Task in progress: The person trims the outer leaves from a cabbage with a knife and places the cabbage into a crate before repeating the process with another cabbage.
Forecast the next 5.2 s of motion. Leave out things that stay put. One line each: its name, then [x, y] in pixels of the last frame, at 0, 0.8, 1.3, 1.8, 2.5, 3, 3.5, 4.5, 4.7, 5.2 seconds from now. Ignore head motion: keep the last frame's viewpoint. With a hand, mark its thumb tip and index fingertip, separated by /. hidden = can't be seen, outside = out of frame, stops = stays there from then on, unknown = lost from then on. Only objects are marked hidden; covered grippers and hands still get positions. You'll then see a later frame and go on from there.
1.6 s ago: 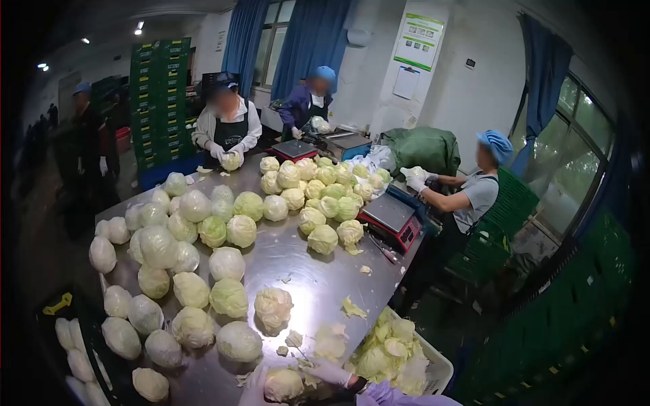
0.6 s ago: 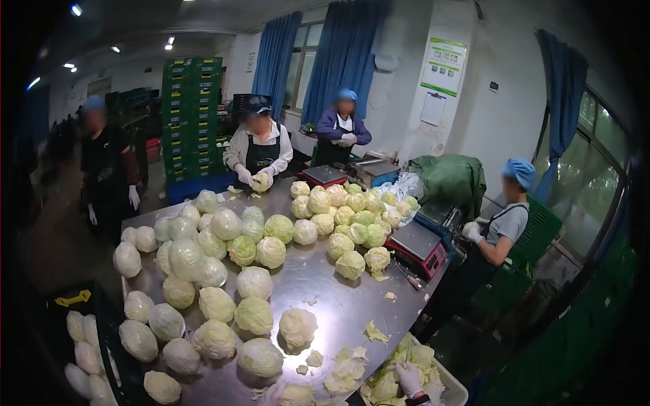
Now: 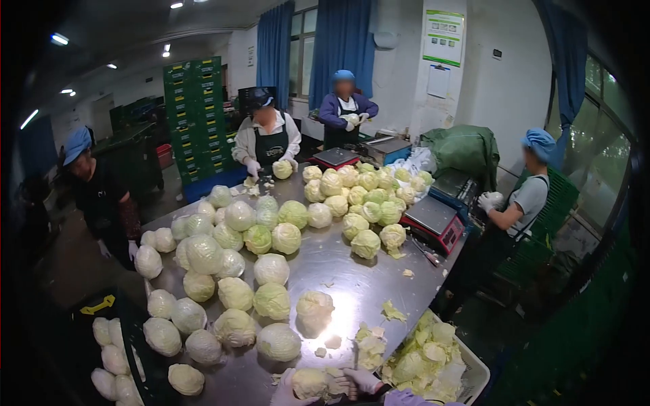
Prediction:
curved knife: [366, 341] [347, 313] [407, 284] [413, 300] [356, 345] [370, 335] [424, 320] [402, 324] [345, 350] [403, 346]
pale cabbage: [309, 383] [303, 378] [301, 374] [303, 362] [324, 354] [321, 358] [309, 363] [309, 371] [312, 364] [301, 367]
left hand: [315, 398]/[299, 376] [312, 393]/[285, 366] [305, 385]/[285, 364] [299, 381]/[285, 364] [305, 353]/[319, 348] [307, 360]/[312, 348] [284, 371]/[296, 357] [283, 361]/[308, 346] [298, 369]/[300, 340] [298, 366]/[306, 353]
right hand: [343, 371]/[338, 371] [335, 320]/[337, 315] [400, 289]/[406, 282] [417, 309]/[422, 299] [354, 361]/[358, 345] [353, 345]/[352, 348] [408, 328]/[407, 330] [376, 342]/[374, 341] [333, 376]/[340, 349] [378, 365]/[381, 350]

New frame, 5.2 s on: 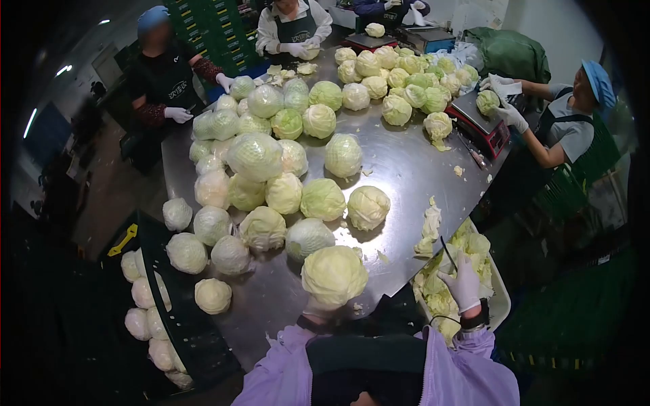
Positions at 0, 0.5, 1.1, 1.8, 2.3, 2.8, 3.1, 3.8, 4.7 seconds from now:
curved knife: [449, 258] [413, 262] [417, 253] [421, 244] [392, 289] [381, 287] [384, 283] [373, 272] [380, 243]
pale cabbage: [334, 275] [406, 220] [409, 131] stops
pale cabbage: [368, 207] [368, 207] [370, 199] [377, 241] [357, 289] [371, 278] [375, 276] [364, 281] [352, 284]
left hand: [331, 274]/[341, 257] [339, 261]/[350, 253] [380, 254]/[375, 243] [376, 250]/[361, 227] [356, 300]/[332, 275] [375, 293]/[347, 263] [381, 289]/[354, 264] [365, 285]/[349, 259] [346, 296]/[336, 265]
right hand: [420, 279]/[424, 259] [430, 225]/[409, 225] [374, 202]/[381, 185] [411, 249]/[412, 241] [392, 309]/[389, 303] [393, 309]/[394, 301] [394, 308]/[396, 303] [385, 285]/[387, 265] [386, 256]/[385, 256]

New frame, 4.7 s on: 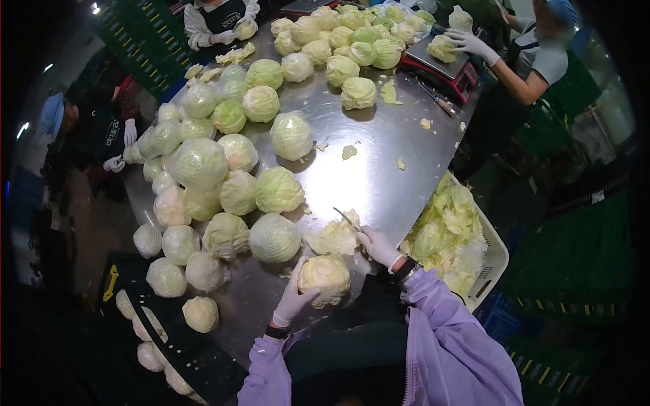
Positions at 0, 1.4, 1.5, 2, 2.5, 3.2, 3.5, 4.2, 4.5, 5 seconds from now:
curved knife: [349, 223] [381, 226] [377, 232] [469, 225] [389, 239] [416, 202] [417, 137] [321, 115] [335, 136] [358, 170]
pale cabbage: [324, 279] [346, 252] [336, 266] [339, 271] [354, 266] [410, 162] [407, 105] [393, 80] stops
light green cabbage: [278, 191] [278, 191] [278, 191] [278, 191] [278, 191] [278, 191] [278, 191] [278, 191] [276, 192] [347, 199]
left hand: [321, 292]/[305, 259] [318, 265]/[310, 232] [323, 281]/[321, 254] [351, 296]/[316, 259] [328, 302]/[332, 261] [346, 260]/[337, 242] [346, 244]/[325, 222] [347, 224]/[347, 217] [329, 249]/[326, 233] [327, 217]/[318, 212]
right hand: [357, 237]/[357, 236] [383, 249]/[359, 237] [365, 266]/[360, 238] [455, 232]/[450, 228] [382, 280]/[368, 242] [435, 168]/[411, 170] [411, 124]/[405, 123] [320, 135]/[324, 117] [260, 184]/[256, 167] [355, 187]/[355, 176]

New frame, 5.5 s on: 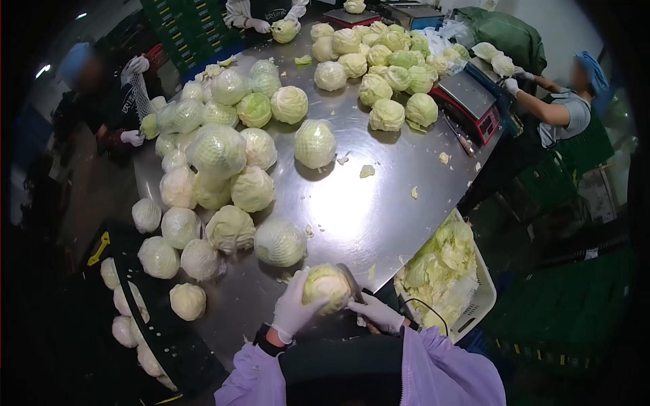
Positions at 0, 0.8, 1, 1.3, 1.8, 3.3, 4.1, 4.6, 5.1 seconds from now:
curved knife: [353, 285] [351, 284] [341, 267] [354, 263] [337, 264] [335, 252] [330, 260] [352, 261] [383, 261]
light green cabbage: [327, 288] [331, 281] [331, 280] [326, 284] [329, 276] [339, 280] [303, 294] [304, 288] [328, 275]
left hand: [328, 307]/[302, 268] [342, 291]/[317, 266] [340, 290]/[317, 264] [325, 300]/[307, 263] [335, 280]/[312, 255] [342, 299]/[326, 262] [310, 321]/[281, 285] [320, 304]/[314, 281] [300, 268]/[326, 256]
right hand: [348, 303]/[347, 303] [362, 305]/[365, 301] [354, 287]/[356, 281] [349, 292]/[347, 277] [349, 281]/[353, 261] [351, 271]/[354, 256] [330, 282]/[331, 268] [431, 274]/[435, 268] [370, 302]/[374, 300]

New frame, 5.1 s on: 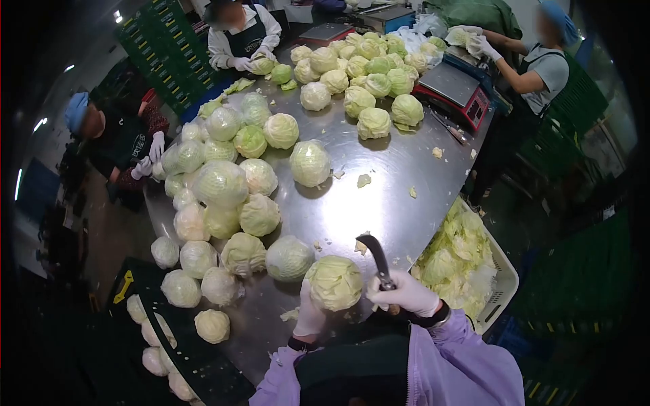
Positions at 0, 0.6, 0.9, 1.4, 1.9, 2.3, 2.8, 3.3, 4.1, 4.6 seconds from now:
curved knife: [379, 261] [431, 244] [404, 241] [411, 179] [352, 158] [300, 143] [311, 136] [320, 131] [392, 230] [372, 281]
light green cabbage: [334, 282] [338, 280] [386, 266] [410, 156] [402, 121] stops
pale cabbage: [280, 131] [280, 131] [280, 131] [280, 131] [280, 131] [280, 131] [279, 132] [303, 131] [356, 263] [344, 296]
plastic-wrapped cabbage: [310, 163] [310, 163] [310, 163] [310, 163] [310, 163] [304, 173] [296, 217] stops
left hand: [305, 279]/[330, 265] [306, 276]/[336, 263] [302, 275]/[334, 251] [321, 271]/[330, 265] [331, 265]/[325, 255] [323, 258]/[307, 244] [326, 244]/[316, 225] [334, 244]/[322, 224] [328, 274]/[341, 247] [355, 318]/[323, 284]
right hand: [371, 301]/[376, 299] [415, 262]/[417, 256] [418, 264]/[388, 267] [426, 154]/[412, 161] [342, 138]/[346, 131] [301, 161]/[302, 151] [269, 116]/[291, 111] [317, 119]/[314, 132] [387, 249]/[378, 245] [371, 302]/[368, 289]

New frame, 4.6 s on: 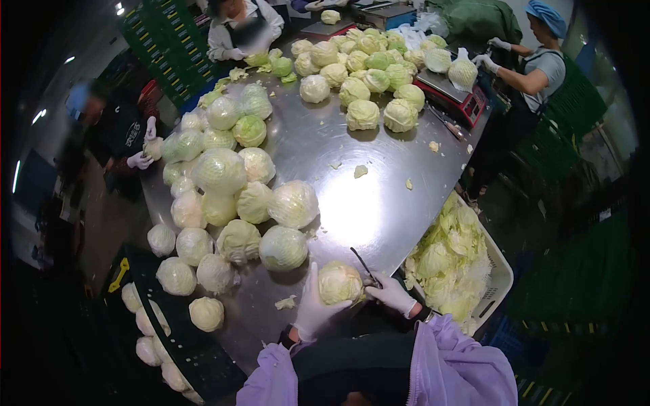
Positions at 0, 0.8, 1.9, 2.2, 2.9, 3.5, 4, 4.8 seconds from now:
curved knife: [367, 269] [365, 270] [356, 245] [369, 229] [357, 252] [361, 258] [368, 253] [333, 259]
pale cabbage: [339, 284] [350, 279] [355, 268] [349, 275] [345, 273] [344, 274] [346, 275] [327, 281]
left hand: [349, 305]/[318, 270] [360, 296]/[335, 262] [363, 282]/[337, 248] [357, 293]/[333, 258] [354, 290]/[327, 262] [353, 292]/[328, 261] [353, 293]/[328, 263] [344, 298]/[326, 273]
right hand: [366, 290]/[363, 277] [373, 285]/[374, 280] [365, 261]/[366, 246] [378, 241]/[377, 236] [352, 274]/[363, 255] [358, 277]/[365, 260] [365, 278]/[367, 268] [332, 284]/[339, 256]

